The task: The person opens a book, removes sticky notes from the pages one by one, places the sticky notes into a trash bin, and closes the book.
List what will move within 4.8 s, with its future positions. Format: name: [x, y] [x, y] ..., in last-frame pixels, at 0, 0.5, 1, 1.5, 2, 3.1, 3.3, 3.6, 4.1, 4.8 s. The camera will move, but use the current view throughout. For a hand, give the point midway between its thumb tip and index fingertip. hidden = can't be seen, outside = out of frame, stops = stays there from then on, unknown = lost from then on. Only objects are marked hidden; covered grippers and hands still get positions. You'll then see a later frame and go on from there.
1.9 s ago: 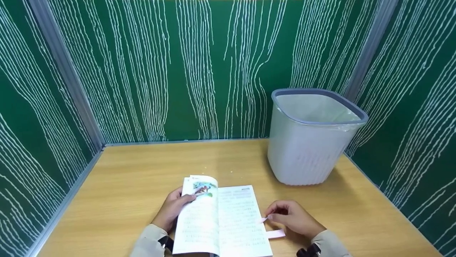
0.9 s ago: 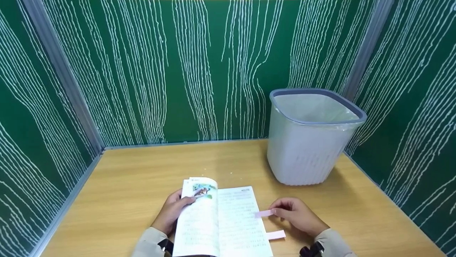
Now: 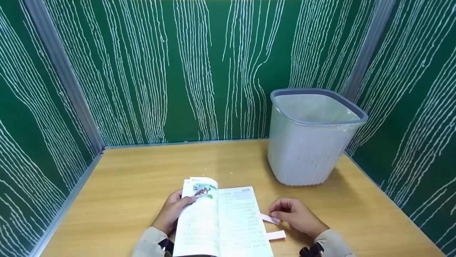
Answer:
pink sticky note strip: [270, 219] [269, 219] [268, 219] [267, 219] [267, 217] [274, 184] [276, 179] [283, 161] [297, 136] [304, 113]
right hand: [280, 211] [279, 213] [278, 215] [278, 218] [278, 218] [288, 184] [291, 178] [297, 162] [309, 136] [317, 114]

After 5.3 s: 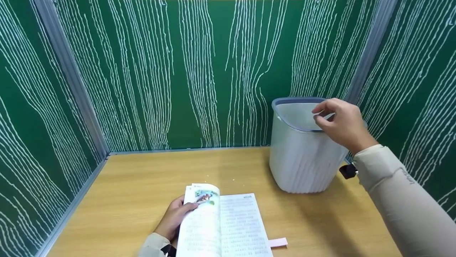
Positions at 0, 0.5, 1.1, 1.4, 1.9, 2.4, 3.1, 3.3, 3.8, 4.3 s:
lavender square sticky note: hidden hidden hidden hidden hidden hidden [228, 254] [228, 254] [239, 247] [240, 242]
right hand: [322, 114] [321, 120] [279, 217] [279, 236] [278, 241] [271, 238] [224, 255] [226, 254] [242, 246] [256, 240]

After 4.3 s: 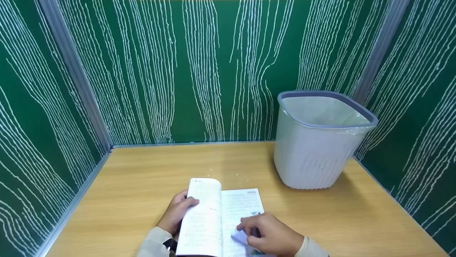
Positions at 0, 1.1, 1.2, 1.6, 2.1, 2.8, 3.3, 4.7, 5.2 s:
lavender square sticky note: [242, 238] [250, 227] [251, 227] [251, 224] [257, 217] [267, 193] [269, 168] [313, 102] [318, 101]
right hand: [258, 237] [269, 221] [269, 220] [271, 216] [276, 207] [287, 187] [289, 166] [330, 106] [334, 105]

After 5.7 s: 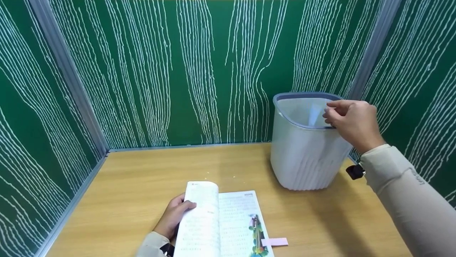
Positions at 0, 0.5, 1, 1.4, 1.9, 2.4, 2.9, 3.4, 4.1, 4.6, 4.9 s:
right hand: [334, 105] [322, 112] [297, 163] [274, 213] [275, 227] [276, 235] [278, 238] [278, 240] [279, 236] [283, 234] [284, 232]

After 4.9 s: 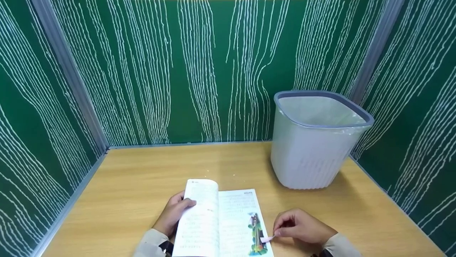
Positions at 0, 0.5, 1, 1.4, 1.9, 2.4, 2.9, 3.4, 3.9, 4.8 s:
pink sticky note strip: [269, 238] [270, 233] [270, 231] [271, 231] [272, 227] [272, 228] [270, 224] [271, 209] [274, 188] [298, 136]
right hand: [284, 231] [285, 226] [284, 224] [285, 224] [286, 221] [290, 220] [287, 220] [288, 209] [292, 187] [317, 141]

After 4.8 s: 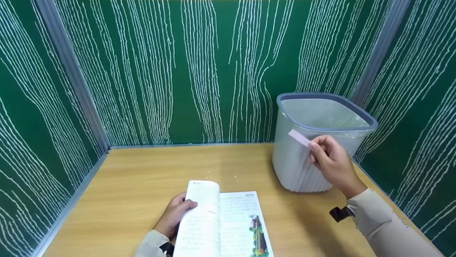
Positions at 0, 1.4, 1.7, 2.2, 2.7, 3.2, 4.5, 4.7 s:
pink sticky note strip: [301, 139] [314, 108] [316, 109] [319, 113] hidden hidden hidden hidden
right hand: [319, 144] [334, 115] [335, 114] [340, 112] [338, 116] [340, 118] [289, 205] [289, 204]

